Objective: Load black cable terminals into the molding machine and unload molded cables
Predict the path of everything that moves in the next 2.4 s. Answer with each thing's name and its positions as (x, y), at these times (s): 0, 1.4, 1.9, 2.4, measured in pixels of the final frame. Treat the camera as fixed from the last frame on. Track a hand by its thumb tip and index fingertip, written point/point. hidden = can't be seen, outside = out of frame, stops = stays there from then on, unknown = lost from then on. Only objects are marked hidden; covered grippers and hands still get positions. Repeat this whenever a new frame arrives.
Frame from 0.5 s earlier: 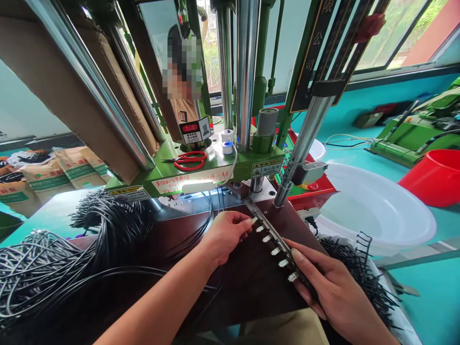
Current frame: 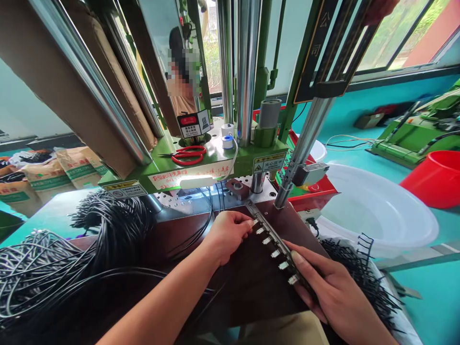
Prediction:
slotted metal terminal bar: hidden (199, 177) (212, 188) (229, 203)
small bunch of black cables: (201, 230) (215, 220) (211, 231) (210, 229)
left hand: (254, 222)/(256, 228) (221, 192)/(222, 196) (220, 194)/(222, 196) (215, 190)/(219, 191)
right hand: (291, 255)/(276, 242) (258, 217)/(254, 209) unknown

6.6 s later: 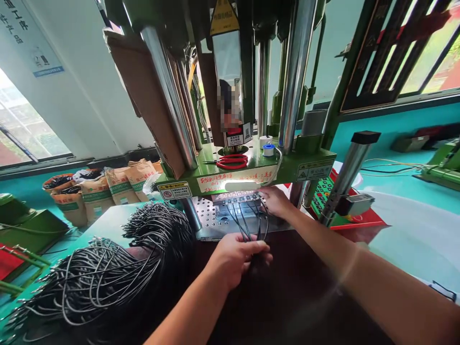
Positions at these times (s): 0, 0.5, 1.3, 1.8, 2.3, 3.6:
small bunch of black cables: (252, 235) (247, 221) (246, 235) (246, 234) (243, 236) (245, 238)
left hand: (267, 245)/(260, 242) (259, 219)/(254, 218) (231, 208)/(233, 197) (231, 206)/(234, 196) (232, 206)/(235, 198) (238, 206)/(235, 197)
right hand: (261, 194)/(255, 193) (249, 185)/(251, 184) (254, 203)/(251, 199) (243, 202)/(241, 201) (235, 206)/(239, 204) (243, 207)/(241, 199)

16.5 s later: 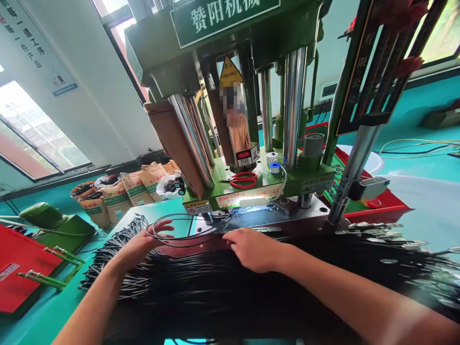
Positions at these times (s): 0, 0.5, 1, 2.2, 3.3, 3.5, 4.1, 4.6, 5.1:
small bunch of black cables: hidden hidden hidden hidden hidden hidden (290, 249) (325, 296) (296, 282)
large bundle of black cables: (226, 278) (234, 266) (236, 262) (230, 265) (235, 259) (243, 261) (254, 268) (230, 271) (230, 271)
left hand: (166, 236)/(174, 224) (239, 290)/(244, 258) (240, 255)/(239, 255) (237, 275)/(235, 254) (226, 245)/(225, 239) (243, 277)/(238, 234) (265, 270)/(260, 256) (375, 312)/(362, 315) (308, 266)/(311, 277)
right hand: (234, 248)/(223, 245) (314, 287)/(280, 241) (276, 270)/(264, 245) (253, 247)/(254, 250) (393, 217)/(369, 218) (397, 210)/(376, 211) unknown

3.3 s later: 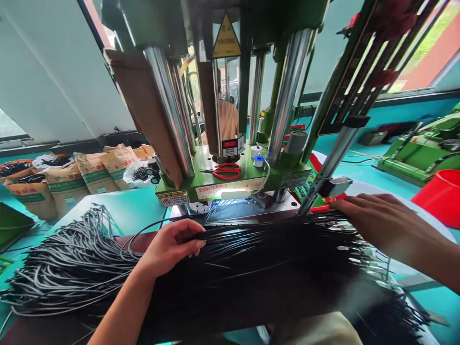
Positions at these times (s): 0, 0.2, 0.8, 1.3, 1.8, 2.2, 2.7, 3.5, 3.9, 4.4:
slotted metal terminal bar: (223, 228) (223, 228) (223, 228) (223, 228) (223, 228) (217, 227) (271, 206) (250, 199) (247, 198) (243, 197)
small bunch of black cables: hidden hidden (272, 244) (302, 290) (276, 277) (236, 260) (237, 232) (241, 222) stops
large bundle of black cables: (216, 259) (225, 262) (240, 270) (213, 277) stops
left hand: (205, 243)/(203, 236) (222, 277)/(219, 230) (247, 269)/(241, 254) (349, 304)/(334, 305) (290, 262)/(288, 271) (240, 239)/(245, 237) (245, 216)/(243, 213) (257, 210)/(255, 220) stops

